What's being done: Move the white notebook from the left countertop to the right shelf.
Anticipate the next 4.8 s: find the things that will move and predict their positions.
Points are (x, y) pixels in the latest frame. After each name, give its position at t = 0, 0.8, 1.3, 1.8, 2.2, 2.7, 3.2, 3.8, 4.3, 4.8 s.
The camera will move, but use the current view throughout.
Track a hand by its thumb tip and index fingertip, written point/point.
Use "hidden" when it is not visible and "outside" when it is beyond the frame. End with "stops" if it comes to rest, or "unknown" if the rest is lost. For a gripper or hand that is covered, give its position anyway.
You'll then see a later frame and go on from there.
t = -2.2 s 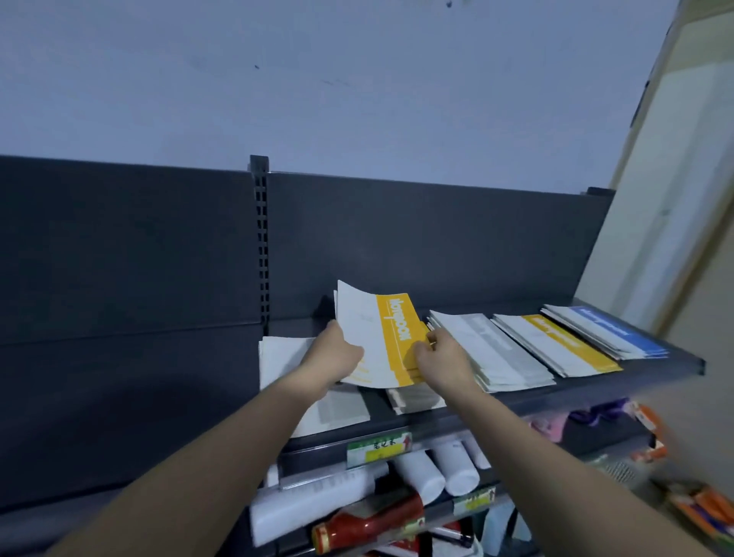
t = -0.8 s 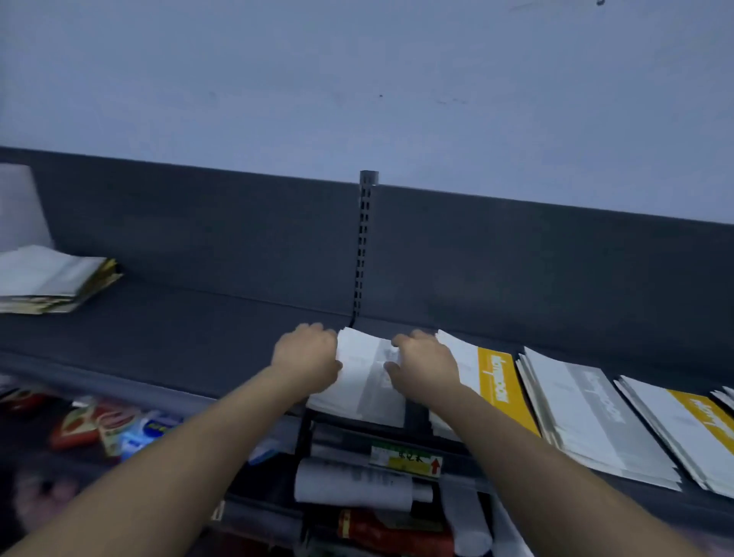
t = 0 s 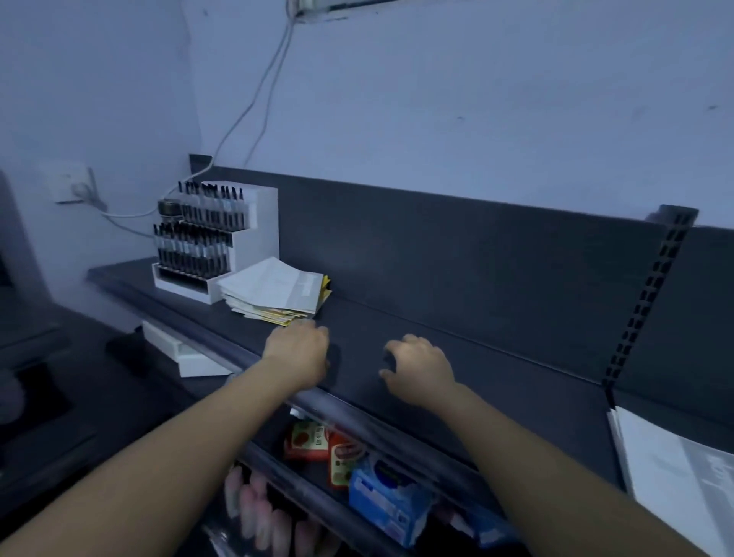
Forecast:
left hand: (329, 355)/(319, 334) (266, 285)/(251, 280) (266, 280)/(239, 266) (258, 277)/(240, 272) (250, 277)/(236, 282) (241, 268)/(235, 274) (248, 271)/(243, 277) (246, 277)/(238, 281) (241, 272)/(243, 272) (231, 278)/(236, 277)
right hand: (379, 366)/(387, 351) (303, 296)/(308, 290) (292, 290)/(293, 292) (290, 287)/(295, 277) (288, 280)/(289, 273) (298, 278)/(297, 276) (299, 288)/(298, 294) (290, 275)/(288, 283) (308, 279)/(302, 283) (296, 290)/(285, 280)

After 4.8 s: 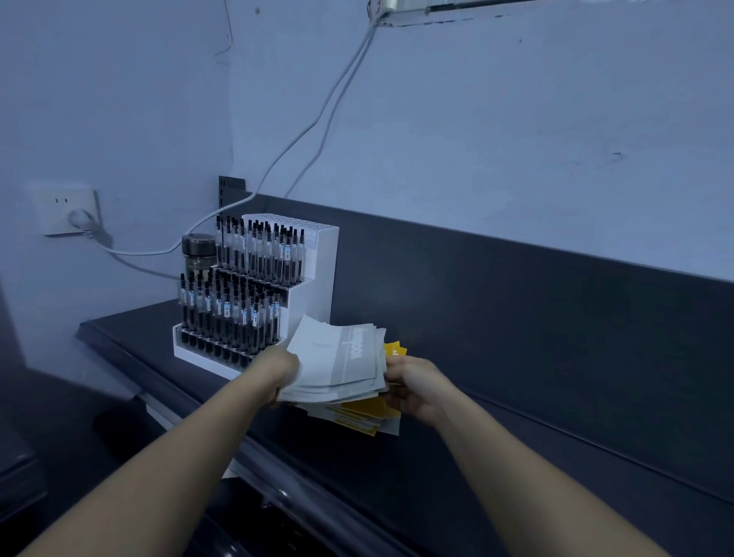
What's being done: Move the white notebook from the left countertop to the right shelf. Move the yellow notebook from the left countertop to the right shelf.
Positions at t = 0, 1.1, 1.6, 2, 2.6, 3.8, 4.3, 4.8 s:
white notebooks with grey stripe: (335, 357) (358, 355) (397, 369) (469, 393) outside outside outside outside
left hand: (289, 357)/(291, 351) (308, 358)/(319, 342) (344, 397)/(342, 375) (424, 404)/(424, 374) outside outside outside outside
right hand: (388, 382)/(369, 365) (382, 369)/(382, 353) (421, 406)/(418, 374) (507, 423)/(507, 393) outside outside outside outside

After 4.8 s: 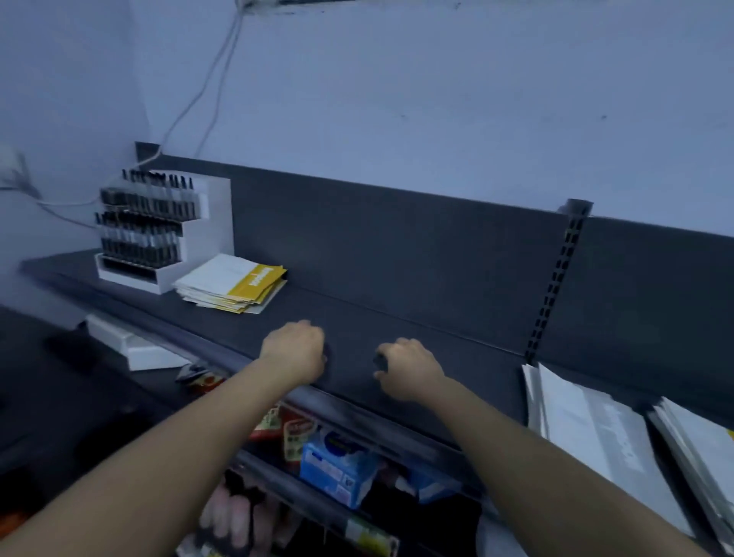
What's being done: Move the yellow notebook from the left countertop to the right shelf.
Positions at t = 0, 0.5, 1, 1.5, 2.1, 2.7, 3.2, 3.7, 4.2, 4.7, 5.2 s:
yellow-striped notebooks: (233, 279) (233, 279) (233, 279) (238, 283) (240, 283) (254, 271) (301, 283) (403, 319) (528, 353) outside outside
left hand: (325, 350)/(313, 338) (211, 309)/(204, 301) (201, 281)/(197, 280) (212, 277)/(198, 274) (210, 270)/(204, 267) (226, 262)/(224, 261) (271, 272)/(271, 269) (370, 313)/(368, 303) (485, 340)/(486, 332) (702, 412)/(693, 400) outside
right hand: (373, 368)/(380, 356) (262, 325)/(273, 316) (246, 293)/(258, 291) (232, 285)/(247, 285) (250, 273)/(251, 271) (267, 270)/(268, 278) (317, 286)/(318, 283) (432, 329)/(430, 328) (573, 377)/(571, 371) outside outside

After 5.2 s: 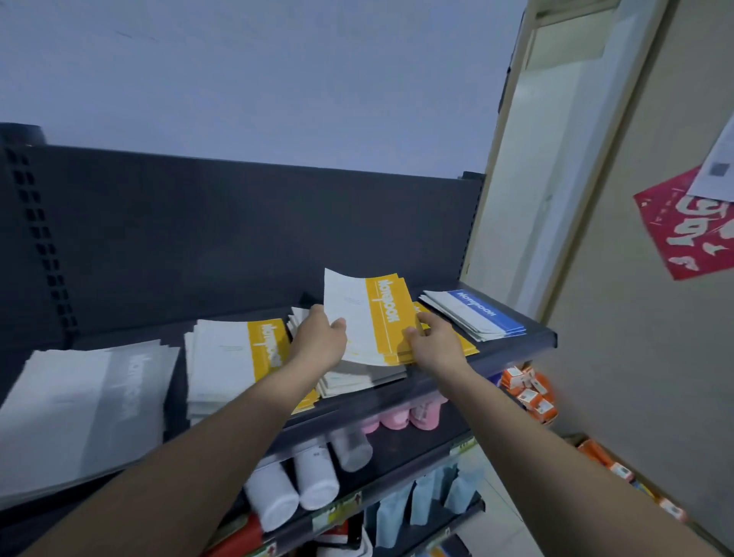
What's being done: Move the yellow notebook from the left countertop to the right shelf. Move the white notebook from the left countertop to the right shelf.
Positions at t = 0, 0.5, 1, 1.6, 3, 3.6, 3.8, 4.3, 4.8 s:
yellow-striped notebooks: (369, 319) (411, 317) (420, 333) (425, 327) stops
left hand: (336, 314)/(330, 312) (391, 322)/(392, 327) (413, 340)/(400, 342) (333, 335)/(318, 324) unknown
right hand: (409, 324)/(417, 311) (449, 313)/(447, 304) (444, 327)/(450, 328) (383, 326)/(378, 316) outside outside unknown

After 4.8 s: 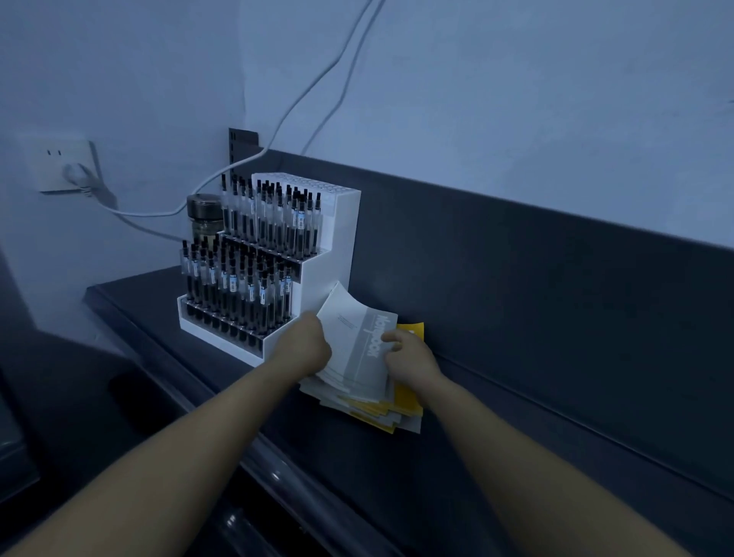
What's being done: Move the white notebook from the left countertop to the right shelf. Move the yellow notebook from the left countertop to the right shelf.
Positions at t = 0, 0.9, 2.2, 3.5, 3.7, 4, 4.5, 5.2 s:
white notebooks with grey stripe: (356, 345) (506, 390) hidden hidden hidden hidden hidden hidden
left hand: (321, 338)/(316, 331) (464, 386)/(457, 375) unknown
right hand: (391, 354)/(383, 332) (556, 416)/(562, 407) unknown

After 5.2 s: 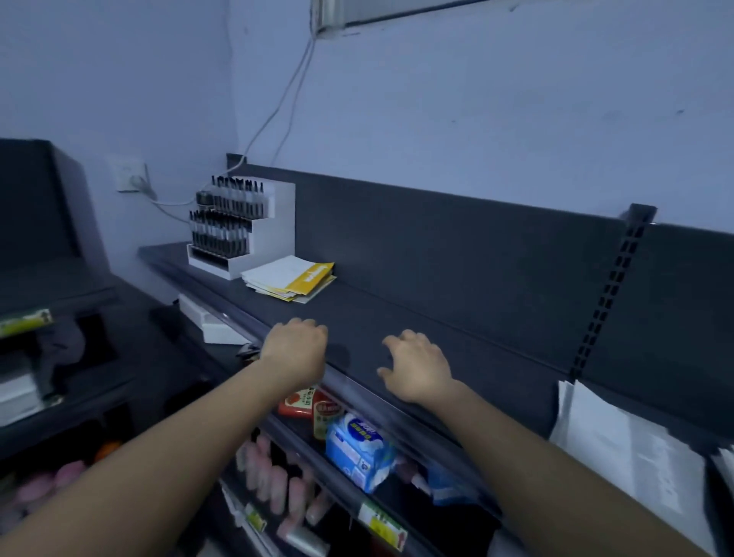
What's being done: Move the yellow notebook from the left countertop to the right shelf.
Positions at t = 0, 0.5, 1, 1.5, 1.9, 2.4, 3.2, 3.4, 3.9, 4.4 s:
yellow-striped notebooks: (289, 274) (289, 274) (289, 274) (288, 271) (280, 269) (298, 257) (401, 305) (433, 318) (554, 381) outside
left hand: (317, 346)/(319, 333) (267, 305)/(267, 296) (256, 280)/(253, 278) (266, 272)/(257, 268) (259, 265)/(254, 269) (275, 257)/(280, 257) (368, 304)/(375, 298) (397, 316)/(406, 307) (501, 368)/(513, 357) (729, 471)/(726, 458)
right hand: (378, 366)/(386, 344) (314, 314)/(321, 300) (299, 293)/(307, 286) (297, 286)/(295, 280) (289, 277)/(290, 268) (311, 261)/(313, 272) (422, 315)/(429, 312) (455, 335)/(461, 331) (590, 414)/(604, 407) outside

